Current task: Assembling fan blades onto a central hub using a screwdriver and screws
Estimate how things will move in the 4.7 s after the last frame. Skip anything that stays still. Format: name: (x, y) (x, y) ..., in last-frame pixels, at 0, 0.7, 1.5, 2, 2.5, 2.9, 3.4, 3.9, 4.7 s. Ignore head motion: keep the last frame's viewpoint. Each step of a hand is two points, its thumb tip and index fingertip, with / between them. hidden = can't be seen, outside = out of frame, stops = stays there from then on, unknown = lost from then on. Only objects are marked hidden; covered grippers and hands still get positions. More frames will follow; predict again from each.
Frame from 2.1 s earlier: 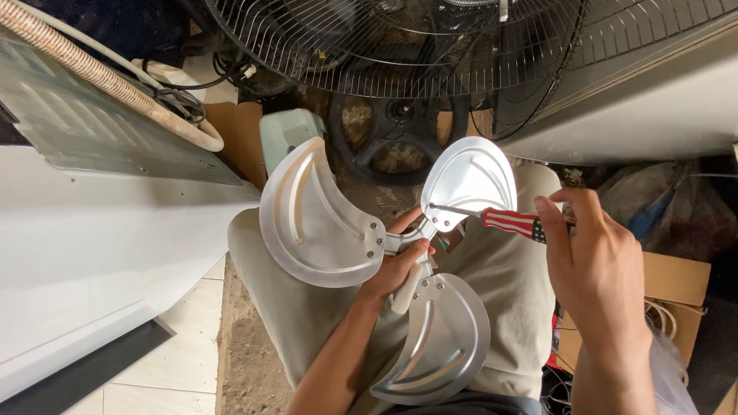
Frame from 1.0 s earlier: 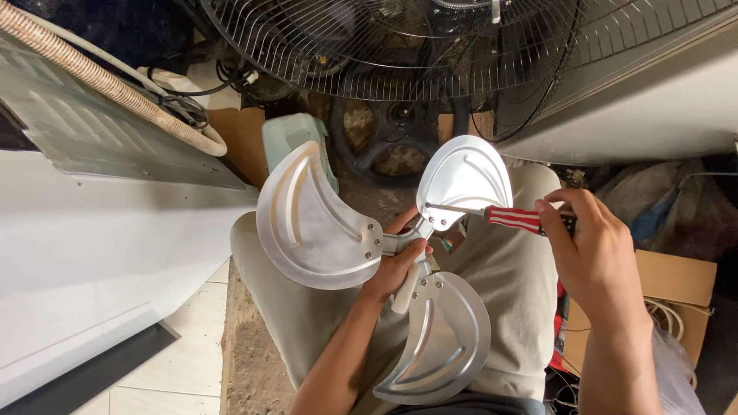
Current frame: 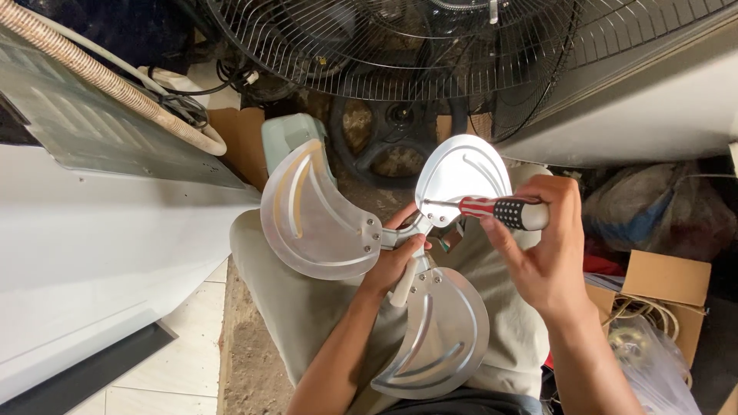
three-blade metal fan assembly: (409, 235) (408, 236) (406, 236) (406, 236) (402, 235) (401, 236) (401, 235) (395, 235) (387, 238)
left hand: (422, 232)/(419, 201) (419, 232)/(414, 202) (418, 232)/(414, 201) (418, 231)/(414, 199) (416, 229)/(410, 198) (414, 229)/(408, 197) (411, 228)/(404, 198) (405, 230)/(397, 195) (394, 232)/(386, 200)
right hand: (491, 219)/(521, 192) (529, 204)/(545, 191) (531, 228)/(534, 186) (519, 220)/(525, 200) (526, 211)/(524, 197) (519, 226)/(523, 200) (515, 217)/(519, 195) (510, 226)/(505, 201) (500, 229)/(497, 204)

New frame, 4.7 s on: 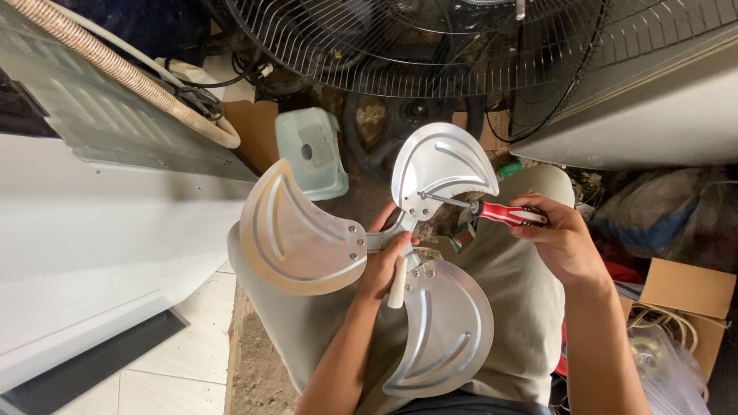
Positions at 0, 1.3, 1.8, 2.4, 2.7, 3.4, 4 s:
three-blade metal fan assembly: (398, 239) (379, 245) (374, 241) (363, 226) (366, 218) (356, 217) (357, 218)
flag-pattern screwdriver: (488, 211) (340, 152) (340, 153) (364, 152) (337, 175) (345, 188) (347, 188)
left hand: (405, 232)/(397, 200) (385, 240)/(372, 230) (380, 237)/(379, 231) (363, 216)/(341, 203) (353, 209)/(345, 208) (356, 197)/(357, 209) (359, 196)/(353, 209)
right hand: (514, 233)/(512, 207) (353, 161)/(339, 149) (342, 151)/(350, 151) (369, 164)/(363, 164) (340, 187)/(343, 188) (312, 150)/(313, 156) (309, 140)/(316, 142)

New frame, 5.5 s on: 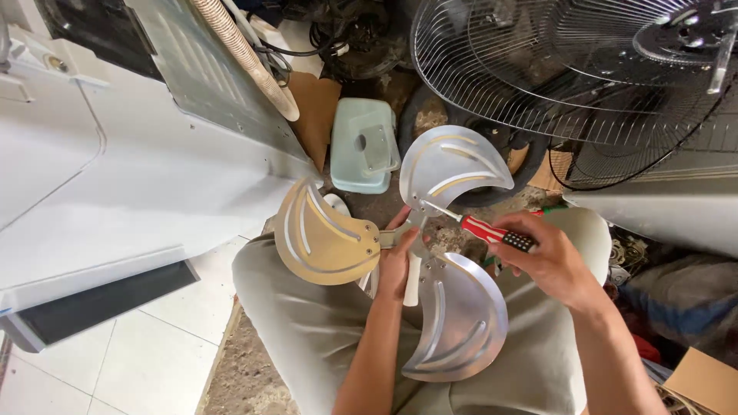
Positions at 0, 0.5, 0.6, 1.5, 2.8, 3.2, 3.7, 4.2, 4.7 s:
three-blade metal fan assembly: (409, 239) (416, 251) (422, 253) (477, 285) (461, 280) (463, 281) (464, 284) (468, 289) (467, 289)
flag-pattern screwdriver: (479, 228) (528, 277) (542, 288) (611, 315) (581, 307) (579, 304) (591, 311) (579, 307) (599, 307)
left hand: (417, 227)/(409, 207) (428, 242)/(422, 218) (438, 243)/(430, 215) (489, 273)/(483, 248) (472, 269)/(462, 239) (476, 271)/(464, 242) (477, 274)/(468, 246) (481, 282)/(475, 255) (480, 280)/(473, 249)
right hand: (498, 254)/(492, 228) (537, 302)/(563, 280) (551, 308)/(581, 291) (633, 324)/(656, 316) (600, 313)/(625, 307) (595, 309)/(617, 305) (613, 317)/(635, 315) (591, 314)/(619, 306) (630, 310)/(644, 307)

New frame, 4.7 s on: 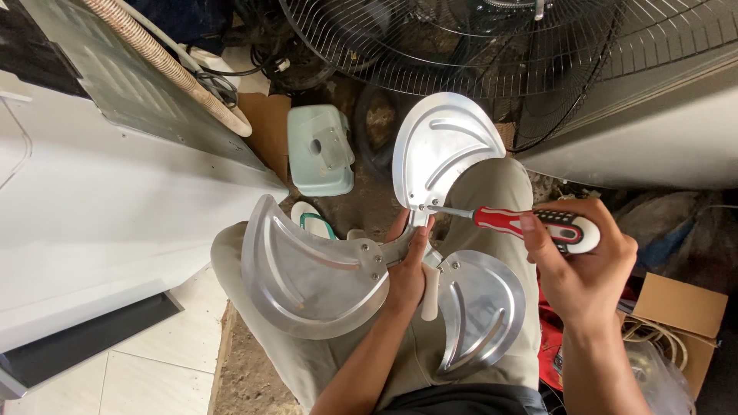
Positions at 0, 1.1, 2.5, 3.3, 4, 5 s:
flag-pattern screwdriver: (507, 221) (491, 217) (485, 204) (480, 205) (476, 204) (466, 195)
left hand: (420, 231)/(412, 207) (423, 233)/(414, 210) (414, 231)/(402, 211) stops
right hand: (529, 216)/(542, 212) (509, 233)/(517, 204) (515, 196)/(541, 182) (522, 223)/(515, 182) (516, 224)/(504, 181) (506, 210)/(533, 175)

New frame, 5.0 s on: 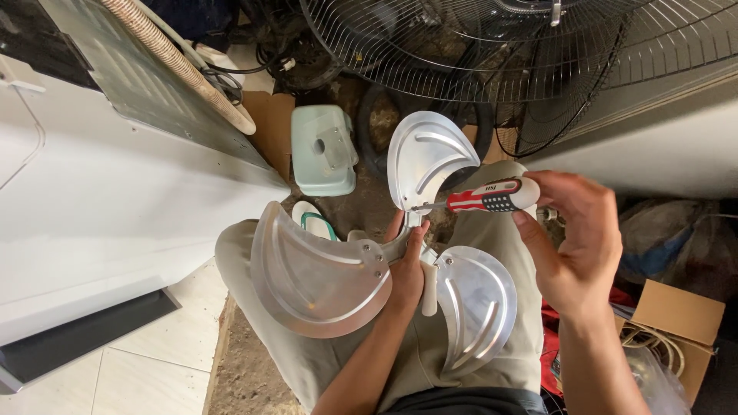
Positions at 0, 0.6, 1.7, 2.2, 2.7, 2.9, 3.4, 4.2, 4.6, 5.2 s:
right hand: (517, 215)/(546, 180) (515, 210)/(536, 185) (524, 197)/(536, 173) (520, 190)/(532, 170) (506, 192)/(532, 168) (515, 187)/(537, 163) (521, 206)/(528, 164) (514, 190)/(539, 165) (516, 189)/(546, 173) (511, 188)/(548, 158)

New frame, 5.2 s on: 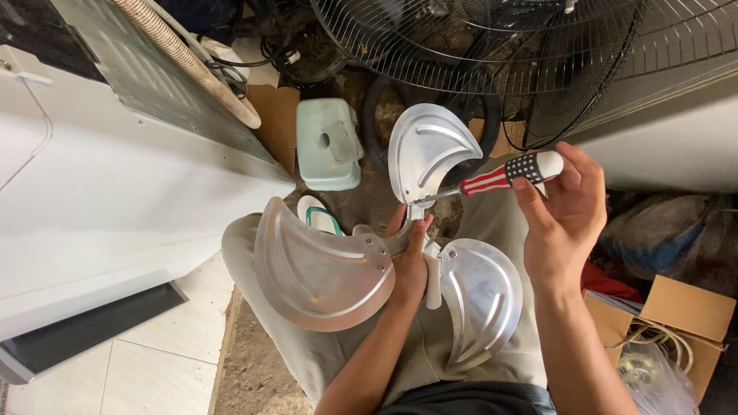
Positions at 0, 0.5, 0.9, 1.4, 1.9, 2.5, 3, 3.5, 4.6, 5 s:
three-blade metal fan assembly: (413, 236) (413, 237) (411, 236) (391, 236) (377, 236) (382, 235) (383, 233) (379, 230) (371, 231) (382, 236)
flag-pattern screwdriver: (488, 181) (494, 181) (496, 181) (500, 172) (415, 150) (366, 144) (366, 149) (367, 152) (456, 185) (456, 203)
left hand: (418, 224)/(406, 205) (419, 224)/(407, 206) (419, 222)/(407, 203) (394, 227)/(381, 208) (383, 229)/(366, 220) (384, 226)/(372, 221) (385, 225)/(374, 219) (383, 224)/(370, 217) (376, 216)/(363, 205) (387, 221)/(371, 206)
right hand: (520, 182)/(559, 151) (525, 173)/(554, 152) (533, 175)/(558, 148) (544, 165)/(553, 156) (441, 139)/(443, 145) (366, 150)/(382, 140) (368, 157)/(374, 147) (368, 158)/(377, 149) (469, 191)/(493, 170) (472, 214)/(498, 190)

